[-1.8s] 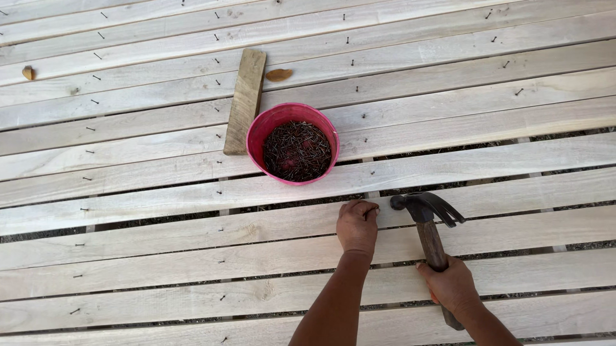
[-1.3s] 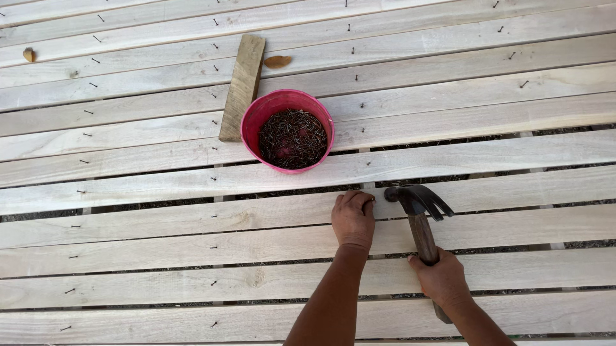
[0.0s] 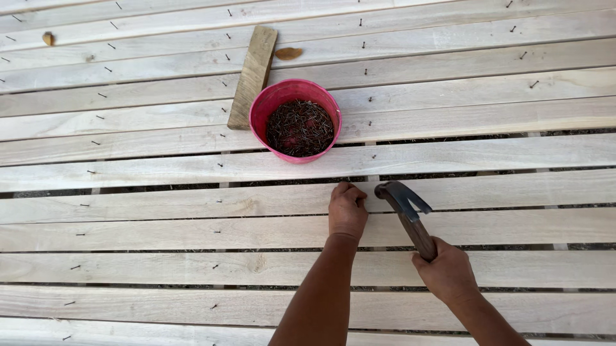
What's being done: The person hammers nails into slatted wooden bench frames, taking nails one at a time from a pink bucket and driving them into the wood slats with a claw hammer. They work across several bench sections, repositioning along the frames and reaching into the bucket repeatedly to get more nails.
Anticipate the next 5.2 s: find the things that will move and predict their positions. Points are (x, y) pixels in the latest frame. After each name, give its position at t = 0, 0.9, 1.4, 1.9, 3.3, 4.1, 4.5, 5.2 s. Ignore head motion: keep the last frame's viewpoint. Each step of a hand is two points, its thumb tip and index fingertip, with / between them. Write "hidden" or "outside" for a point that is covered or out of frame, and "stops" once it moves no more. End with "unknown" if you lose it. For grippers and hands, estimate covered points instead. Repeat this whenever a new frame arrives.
claw hammer with wooden handle: (412, 222) (419, 215) (424, 220) (427, 213) (427, 214) (425, 226) (423, 225) (424, 241)
left hand: (359, 201)/(364, 198) (362, 200)/(366, 198) (361, 201)/(365, 198) (350, 161)/(359, 156) (315, 144)/(318, 138) (377, 216)/(378, 216) (377, 221)/(377, 221) (382, 224)/(381, 224)
right hand: (410, 254)/(419, 255) (412, 252)/(420, 253) (413, 254)/(423, 259) (420, 248)/(427, 251) (419, 246)/(425, 256) (421, 260)/(428, 259) (418, 259)/(428, 259) (423, 278)/(434, 275)

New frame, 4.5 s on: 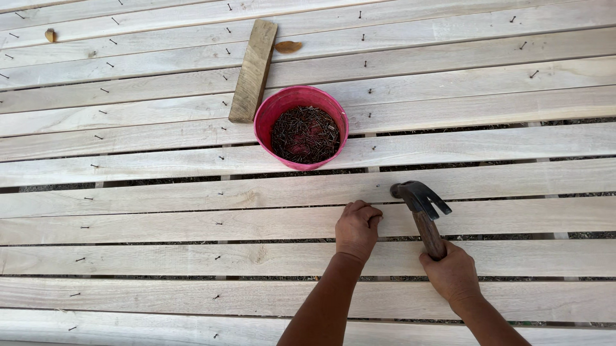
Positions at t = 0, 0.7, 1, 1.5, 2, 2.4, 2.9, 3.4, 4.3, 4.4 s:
claw hammer with wooden handle: (424, 220) (426, 236) (424, 248) (421, 245) (419, 235) (423, 234) (425, 246) (435, 225) (438, 233) (438, 233)
left hand: (379, 216)/(379, 216) (383, 219)/(383, 219) (381, 220)/(380, 221) (365, 220)/(370, 212) (364, 222)/(370, 211) (364, 221)/(371, 213) (365, 220)/(372, 211) (324, 151)/(326, 143) (333, 161)/(337, 157) (332, 153)/(335, 150)
right hand: (420, 253)/(429, 253) (424, 272)/(436, 269) (425, 283)/(433, 280) (424, 277)/(434, 283) (421, 274)/(431, 272) (425, 271)/(434, 268) (426, 279)/(433, 276) (430, 260)/(439, 258) (436, 265)/(444, 265) (435, 264)/(444, 265)

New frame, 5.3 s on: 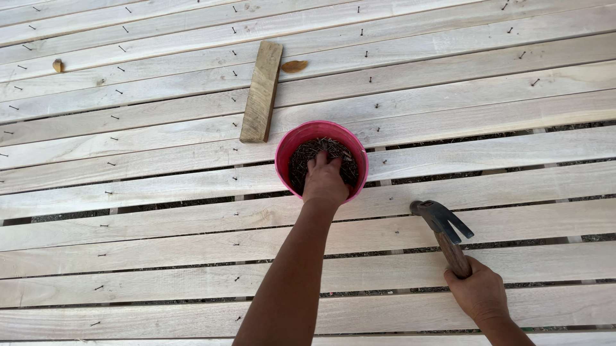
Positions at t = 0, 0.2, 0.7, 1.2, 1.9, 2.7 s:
claw hammer with wooden handle: (447, 238) (447, 239) (447, 239) (447, 240) (442, 230) (438, 256)
small metal nail: hidden hidden hidden (339, 163) (346, 160) (386, 241)
left hand: (344, 186)/(339, 161) (341, 185)/(344, 174) (337, 161)/(338, 157) (336, 162)/(338, 160) (342, 163)/(342, 156) (383, 240)/(385, 238)
right hand: (446, 270)/(456, 270) (447, 270)/(456, 272) (446, 270)/(456, 270) (446, 272)/(454, 275) (441, 265)/(450, 261) (446, 295)/(454, 288)

